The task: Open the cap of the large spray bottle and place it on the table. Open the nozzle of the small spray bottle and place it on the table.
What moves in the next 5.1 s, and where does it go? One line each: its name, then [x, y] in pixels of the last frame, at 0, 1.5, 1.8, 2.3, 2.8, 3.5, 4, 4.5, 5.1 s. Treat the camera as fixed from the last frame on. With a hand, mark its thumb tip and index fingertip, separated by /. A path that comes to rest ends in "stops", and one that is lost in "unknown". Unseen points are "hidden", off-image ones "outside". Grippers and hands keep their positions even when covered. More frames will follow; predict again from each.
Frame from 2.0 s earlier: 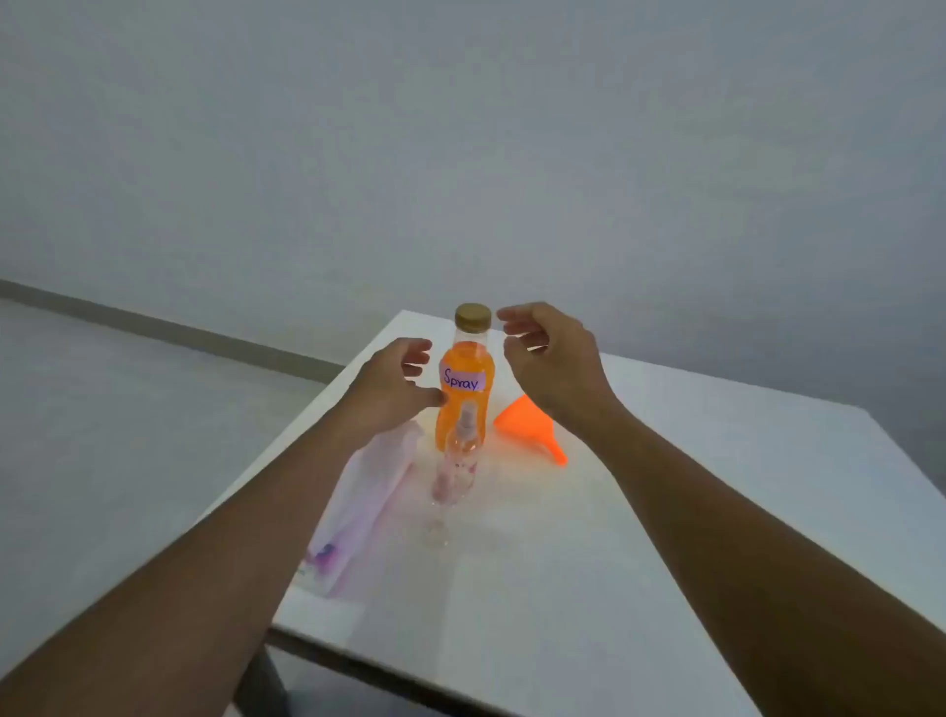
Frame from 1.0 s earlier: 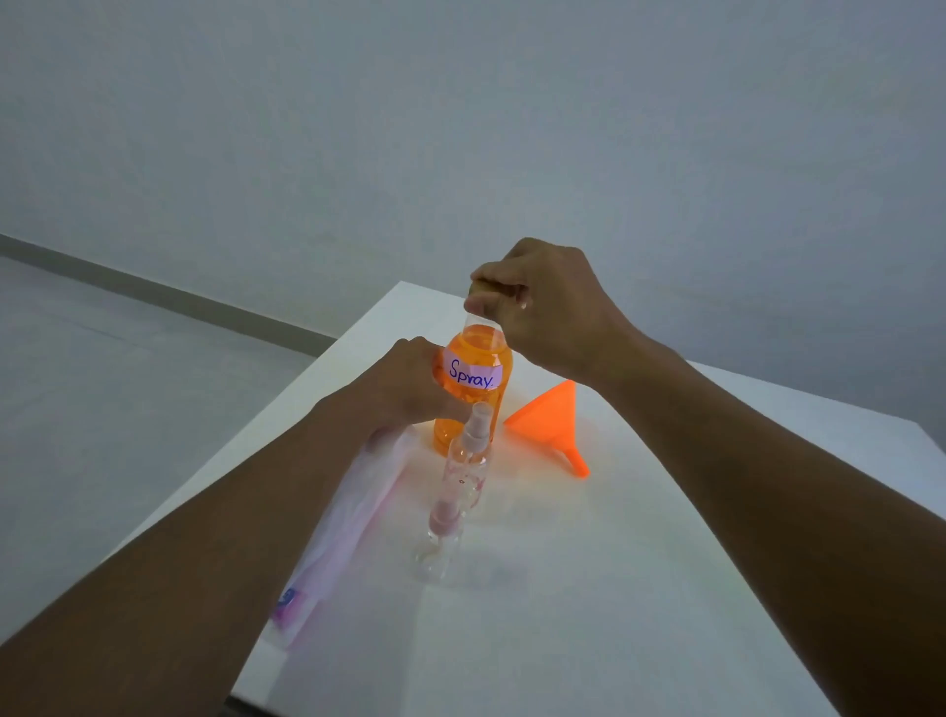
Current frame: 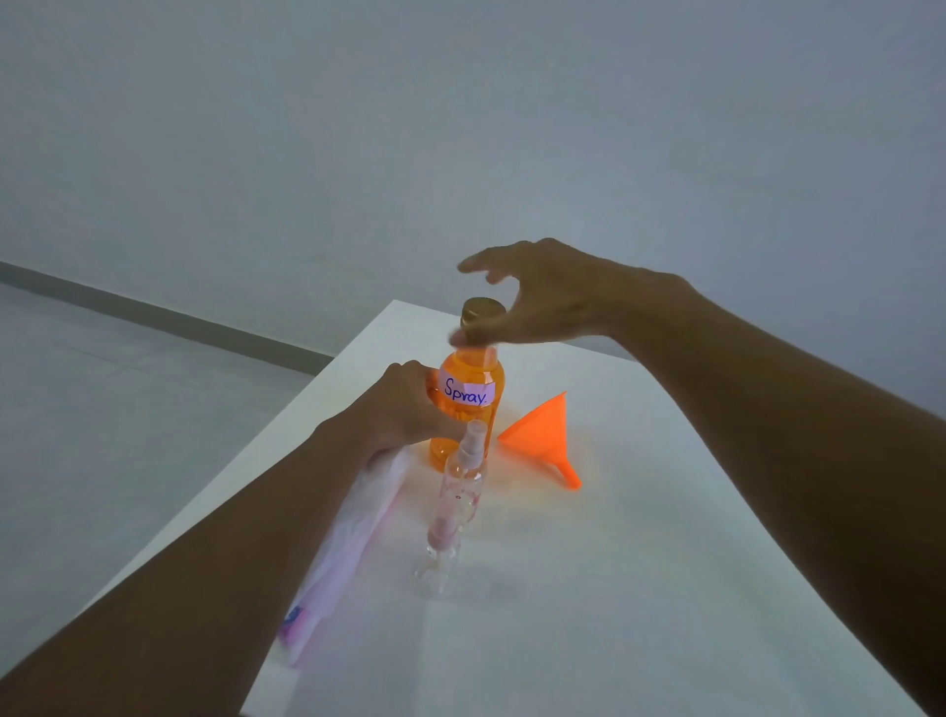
gold bottle cap: [482, 310] hidden [524, 497] stops
small clear bottle with red pattern: [461, 492] [464, 494] [492, 435] [733, 504] [848, 708] [809, 680] [827, 685] [813, 674] [818, 678]
pale pink spray nozzle: [473, 442] [473, 437] [534, 388] [797, 473] [918, 661] [882, 624] [862, 617] [877, 620] [881, 623]
left hand: [483, 430]/[464, 410] [424, 485]/[436, 457] [489, 463]/[489, 408] [756, 557]/[735, 479] outside/[861, 669] [840, 685]/[825, 681] [842, 679]/[847, 693] [849, 687]/[825, 652] [862, 696]/[836, 657]
right hand: [452, 335]/[459, 282] [466, 443]/[474, 435] [534, 401]/[531, 396] [858, 488]/[851, 465] outside/[915, 664] [885, 643]/[904, 601] [894, 639]/[881, 588] [898, 643]/[894, 592] [883, 645]/[894, 572]

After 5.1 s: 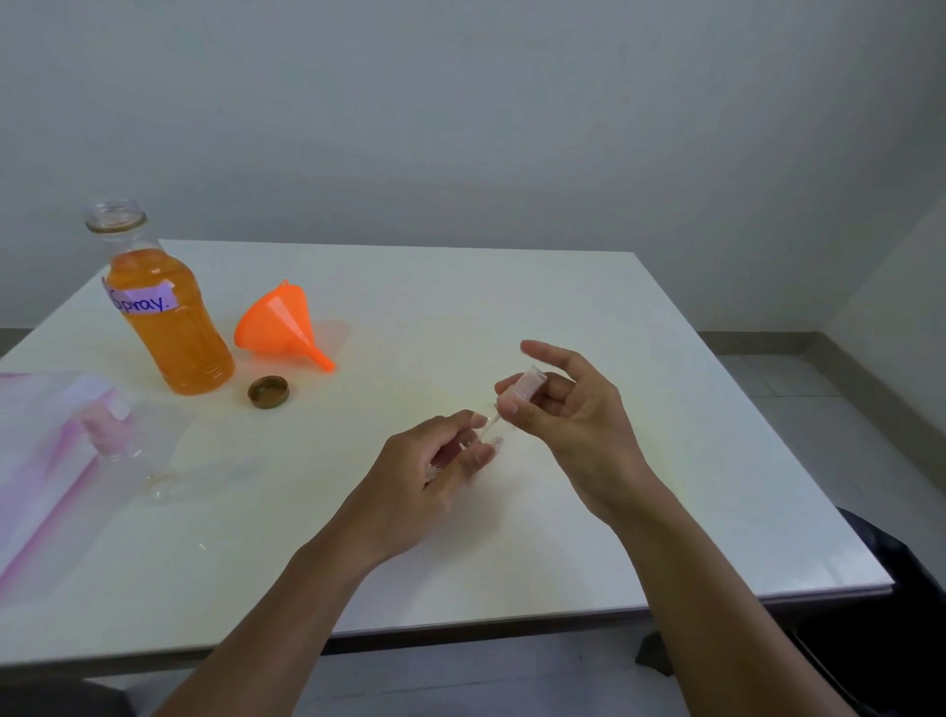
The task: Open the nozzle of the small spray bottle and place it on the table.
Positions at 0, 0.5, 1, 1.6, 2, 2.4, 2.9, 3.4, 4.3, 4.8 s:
small clear bottle with red pattern: [470, 444] [509, 477] [599, 396] [612, 404] stops
pale pink spray nozzle: [522, 389] [714, 307] [640, 400] [636, 404] stops
small plain clear bottle: [145, 473] [145, 473] [145, 473] [145, 473] [145, 473] [145, 473] [145, 473] [175, 473] [431, 445] [437, 464]
pink spray nozzle: [108, 427] [108, 427] [108, 427] [108, 427] [108, 427] [108, 427] [108, 427] [191, 398] [483, 404] [479, 400]
left hand: [489, 442]/[493, 425] [513, 477]/[516, 457] [610, 416]/[591, 382] [624, 442]/[599, 395] [579, 477]/[553, 406] [336, 447]/[330, 416] [152, 476]/[64, 441] [201, 466]/[196, 438] [445, 463]/[449, 440] [440, 459]/[461, 453]
right hand: [505, 401]/[525, 347] [717, 318]/[709, 292] [630, 400]/[644, 374] [636, 413]/[649, 387] [662, 440]/[680, 392] [576, 482]/[549, 459] [194, 448]/[174, 434] [170, 417]/[181, 411] [457, 411]/[477, 360] [466, 425]/[472, 357]

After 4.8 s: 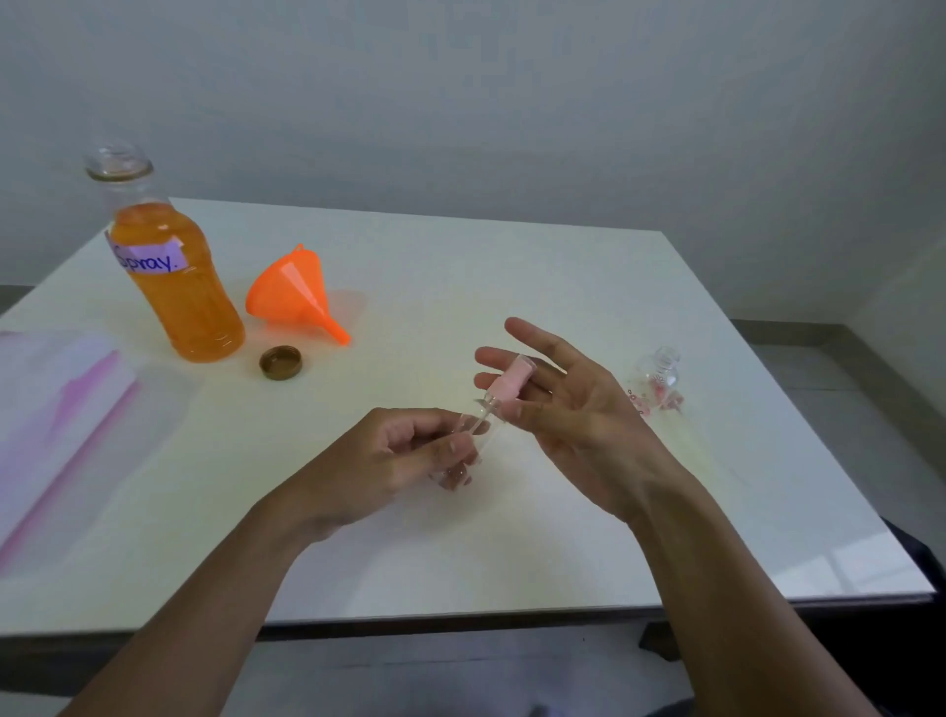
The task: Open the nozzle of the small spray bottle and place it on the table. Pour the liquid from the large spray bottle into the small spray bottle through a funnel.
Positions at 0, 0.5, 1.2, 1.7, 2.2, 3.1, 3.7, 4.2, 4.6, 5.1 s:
large bottle labelled Spray: [168, 266] [168, 266] [168, 266] [168, 266] [168, 266] [168, 266] [174, 266] [181, 240] [280, 264] [356, 298]
orange funnel: [294, 293] [294, 293] [294, 293] [294, 293] [294, 293] [294, 293] [288, 282] [343, 223] [485, 235] [525, 274]
small plain clear bottle: [463, 446] [454, 446] [434, 388] [471, 395] [490, 397] stops
pink spray nozzle: [510, 381] [503, 370] [580, 297] [522, 383] stops
left hand: [468, 442]/[488, 437] [451, 432]/[481, 433] [446, 407]/[441, 380] [482, 421]/[464, 382] [498, 426]/[480, 388] [142, 306]/[93, 253] [211, 267]/[127, 223] [222, 254]/[143, 179] [323, 294]/[253, 205] [393, 319]/[329, 232]
right hand: [497, 408]/[504, 334] [495, 394]/[508, 332] [563, 320]/[588, 277] [516, 386]/[530, 360] [516, 389]/[531, 366] [338, 383]/[313, 354] [233, 309]/[304, 244] [282, 244]/[399, 161] [443, 268]/[506, 184] [501, 308]/[554, 221]

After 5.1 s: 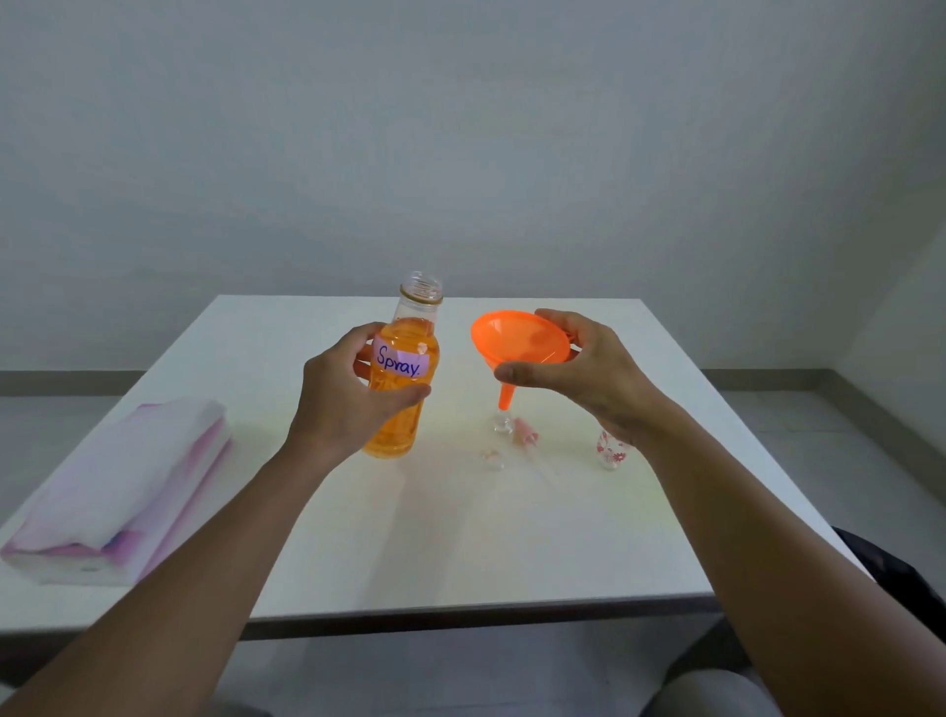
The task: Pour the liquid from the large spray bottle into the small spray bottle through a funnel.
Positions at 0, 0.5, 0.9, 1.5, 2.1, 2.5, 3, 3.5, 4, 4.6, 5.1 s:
large bottle labelled Spray: [402, 368] [411, 370] [410, 372] [408, 371] [412, 362] [405, 350] [406, 344] stops
orange funnel: [519, 346] [517, 350] [511, 374] [507, 375] [508, 369] stops
left hand: [429, 381]/[384, 325] [435, 381]/[389, 325] [436, 385]/[389, 328] [431, 395]/[399, 324] [415, 396]/[408, 317] [395, 380]/[408, 305] [391, 372]/[411, 300] [392, 367]/[415, 296] [390, 365]/[417, 295] stops
right hand: [502, 370]/[537, 309] [504, 378]/[537, 315] [501, 402]/[533, 334] [493, 409]/[524, 325] [486, 402]/[522, 330] stops

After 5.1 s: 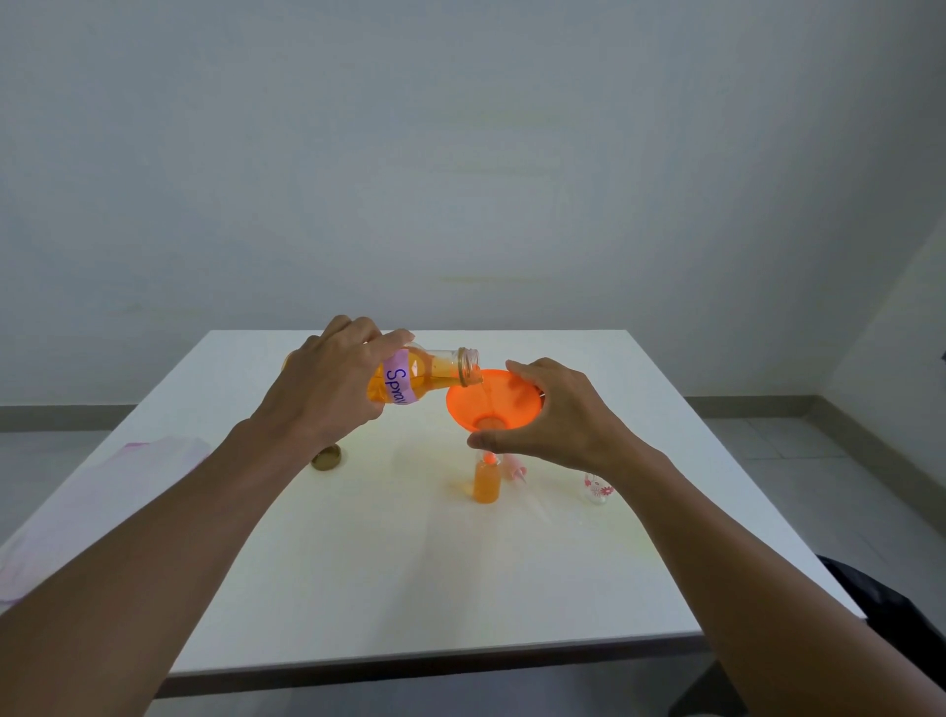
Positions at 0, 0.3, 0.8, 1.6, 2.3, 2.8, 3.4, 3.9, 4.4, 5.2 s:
large bottle labelled Spray: [392, 375] [391, 376] [396, 379] [391, 383] [500, 354] [535, 353] [528, 361] [528, 361] [531, 356] [533, 355]
orange funnel: [494, 404] [494, 404] [494, 401] [496, 387] [655, 355] [659, 369] [634, 390] stops
left hand: [370, 398]/[402, 331] [368, 399]/[402, 333] [380, 405]/[401, 332] [396, 417]/[384, 339] [502, 389]/[500, 310] [537, 388]/[535, 309] [512, 386]/[536, 324] [509, 378]/[542, 319] [512, 370]/[547, 315] [516, 367]/[552, 310]
right hand: [473, 439]/[508, 361] [473, 439]/[508, 360] [473, 435]/[509, 357] [477, 417]/[513, 342] [643, 376]/[660, 322] [652, 392]/[664, 337] [621, 420]/[643, 348] [619, 422]/[639, 350] [619, 419]/[639, 350] [621, 414]/[641, 348]

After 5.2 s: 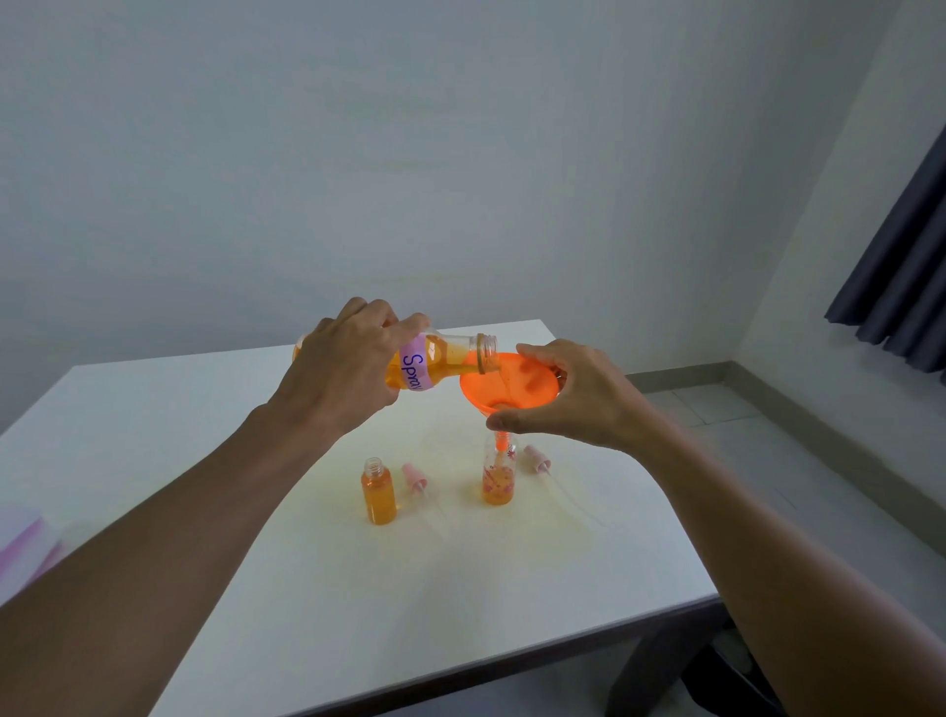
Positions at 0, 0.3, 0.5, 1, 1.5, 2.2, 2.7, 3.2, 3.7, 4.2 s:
large bottle labelled Spray: [405, 362] [405, 360] [403, 358] [400, 357] [396, 355] [395, 353] [393, 352] [392, 353] [392, 360] [369, 367]
orange funnel: [508, 386] [508, 385] [507, 384] [507, 383] [505, 382] [504, 381] [504, 382] [502, 382] [502, 376] [495, 371]
left hand: [388, 377]/[419, 312] [385, 375]/[418, 311] [384, 372]/[417, 308] [380, 370]/[413, 305] [378, 369]/[409, 303] [372, 366]/[408, 302] [370, 364]/[406, 300] [369, 369]/[403, 303] [379, 394]/[394, 320] [362, 406]/[366, 324]
right hand: [492, 418]/[520, 342] [493, 418]/[521, 342] [492, 417]/[518, 341] [489, 416]/[517, 340] [487, 416]/[516, 338] [487, 415]/[514, 339] [486, 416]/[515, 338] [485, 414]/[513, 338] [485, 407]/[514, 330] [474, 403]/[508, 326]

